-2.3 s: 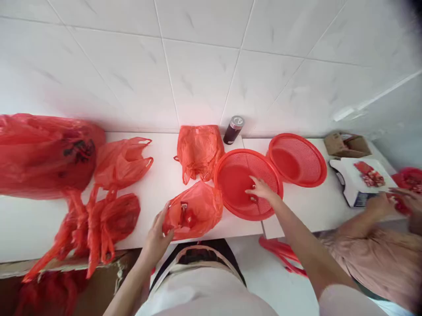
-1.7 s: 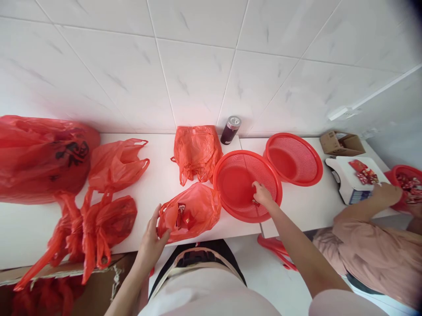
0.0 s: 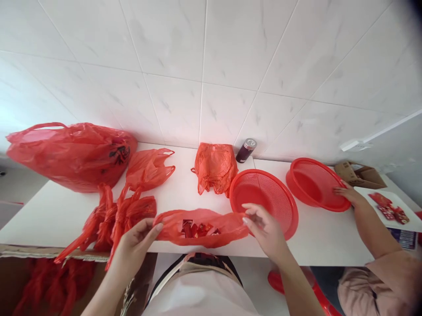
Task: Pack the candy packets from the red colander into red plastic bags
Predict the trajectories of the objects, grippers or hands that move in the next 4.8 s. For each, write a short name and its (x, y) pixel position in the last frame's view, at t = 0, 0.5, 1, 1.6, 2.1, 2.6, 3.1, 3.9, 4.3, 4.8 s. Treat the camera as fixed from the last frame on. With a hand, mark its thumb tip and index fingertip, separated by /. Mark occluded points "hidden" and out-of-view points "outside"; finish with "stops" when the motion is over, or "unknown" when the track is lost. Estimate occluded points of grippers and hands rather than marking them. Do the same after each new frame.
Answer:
red plastic bag: (201, 228) (194, 235) (184, 253) (185, 250) (190, 244) (193, 226) (188, 248) (194, 268) (196, 272) (194, 247)
left hand: (162, 224)/(162, 226) (166, 246)/(171, 250) (197, 245)/(205, 251) (187, 253)/(197, 259) (189, 237)/(198, 225) (170, 232)/(183, 231) (179, 227)/(186, 233) (190, 246)/(194, 267) (192, 253)/(195, 275) (166, 247)/(177, 266)
right hand: (245, 218)/(242, 208) (240, 221)/(234, 216) (192, 253)/(183, 239) (198, 235)/(189, 222) (195, 228)/(199, 237) (225, 193)/(227, 202) (201, 221)/(209, 227) (212, 235)/(221, 240) (215, 238)/(224, 244) (227, 200)/(230, 208)

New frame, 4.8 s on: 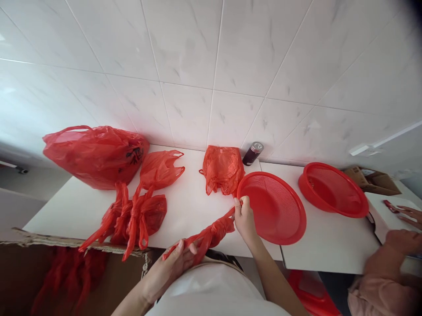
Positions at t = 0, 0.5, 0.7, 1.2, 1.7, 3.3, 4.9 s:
red plastic bag: (208, 238) (202, 217) (196, 231) (187, 240) (159, 216) stops
red plastic colander: (272, 207) (272, 207) (272, 207) (272, 207) (272, 207) (272, 207) (313, 188)
left hand: (183, 237)/(193, 255) (168, 229)/(167, 215) (188, 236)/(193, 227) (182, 225)/(184, 234) (158, 218)/(157, 212) unknown
right hand: (236, 199)/(239, 206) (211, 202)/(215, 209) (199, 210)/(205, 215) (206, 213)/(204, 215) (211, 222)/(210, 222) (243, 227)/(241, 227) unknown

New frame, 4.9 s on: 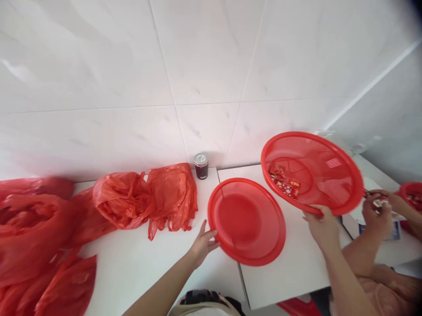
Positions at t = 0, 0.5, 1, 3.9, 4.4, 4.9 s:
red plastic colander: (246, 220) (278, 188) stops
red plastic colander: hidden (232, 221) (207, 260) (235, 224) stops
red plastic bag: hidden hidden hidden (109, 296) (123, 276) (126, 299)
left hand: (216, 229)/(205, 219) (172, 228)/(175, 220) (158, 213)/(156, 208) outside/(85, 269) (52, 314)/(71, 291) outside/(92, 315)

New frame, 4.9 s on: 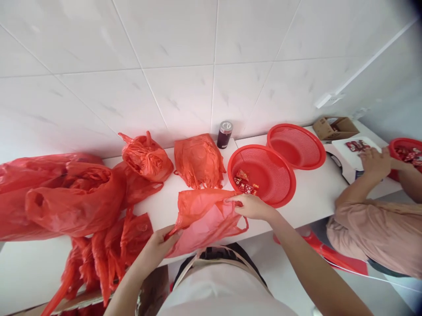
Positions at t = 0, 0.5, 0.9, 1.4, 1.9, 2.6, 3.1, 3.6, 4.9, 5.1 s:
red plastic bag: (206, 219) (213, 212) (218, 215) (222, 212) (213, 216) (208, 217) (209, 215) (208, 217) (195, 233) (181, 247)
handful of red candy packets: (245, 183) (245, 183) (260, 169) (262, 172) (220, 203) (211, 208) (211, 208) (211, 208) (198, 234) hidden
red and white patterned candy packets: hidden hidden hidden (250, 188) (250, 188) (250, 188) (246, 186) (214, 201) hidden hidden
left hand: (183, 231)/(186, 229) (196, 219)/(199, 217) (201, 216)/(202, 213) (206, 210)/(210, 205) (191, 221)/(198, 221) (188, 221)/(193, 226) (193, 219)/(196, 222) (191, 217)/(195, 223) (146, 262)/(147, 269) (154, 263)/(158, 228)
right hand: (239, 208)/(226, 202) (247, 190)/(244, 169) (246, 181)/(238, 179) (241, 195)/(241, 190) (218, 207)/(217, 207) (241, 179)/(238, 174) (247, 189)/(245, 183) (213, 206)/(210, 200) (234, 207)/(234, 206) (213, 240)/(208, 239)

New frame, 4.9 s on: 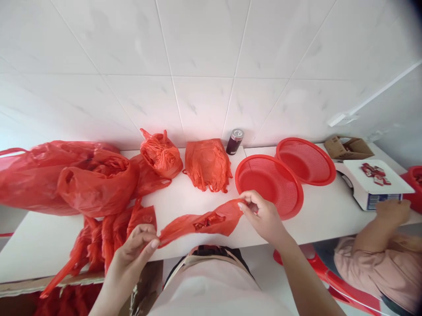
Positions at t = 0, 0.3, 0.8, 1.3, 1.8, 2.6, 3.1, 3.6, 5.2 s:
red plastic bag: (203, 223) (189, 234) (179, 240) (171, 226) (182, 240) (186, 236) (179, 243) (185, 233) (184, 230)
left hand: (158, 241)/(157, 249) (166, 241)/(169, 214) (183, 230)/(183, 252) (180, 246)/(187, 247) (180, 240)/(193, 221) (178, 242)/(189, 247) (171, 239)/(179, 241) (174, 225)/(181, 222) (177, 235)/(178, 230)
right hand: (241, 206)/(240, 205) (220, 230)/(215, 228) (195, 232)/(185, 229) (185, 227)/(175, 224) (188, 225)/(193, 232) (199, 215)/(199, 212) (196, 238)/(193, 235) (191, 228)/(191, 223) (203, 218)/(205, 221)

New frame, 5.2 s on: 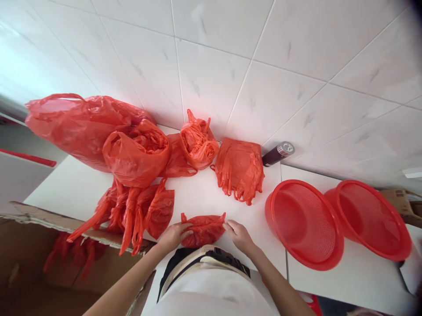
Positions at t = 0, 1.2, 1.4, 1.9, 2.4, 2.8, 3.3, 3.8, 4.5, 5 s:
red plastic bag: (203, 230) (207, 223) (207, 223) (207, 223) (207, 223) (207, 223) (207, 223) (207, 223) (207, 223) (212, 227)
small red bag stuffed with bags: (198, 142) (199, 143) (204, 143) (217, 144) (195, 148) (209, 144) (198, 131) (197, 141) stops
empty red plastic bag: (179, 160) (177, 151) (177, 149) (184, 135) (122, 152) (184, 172) (181, 162) (222, 183) (232, 145) hidden
left hand: (193, 230)/(193, 225) (178, 172)/(182, 161) (178, 170)/(181, 165) (176, 153)/(176, 152) (114, 164)/(116, 164) (180, 171)/(179, 172) (172, 157)/(171, 160) (200, 167)/(202, 169) (199, 203)/(198, 202) (205, 226)/(204, 212)
right hand: (224, 224)/(224, 228) (202, 168)/(205, 155) (210, 160)/(211, 157) (222, 158)/(220, 156) (204, 163)/(201, 160) (214, 166)/(212, 162) (202, 158)/(200, 149) (237, 189)/(229, 183) (228, 167)/(229, 161) unknown

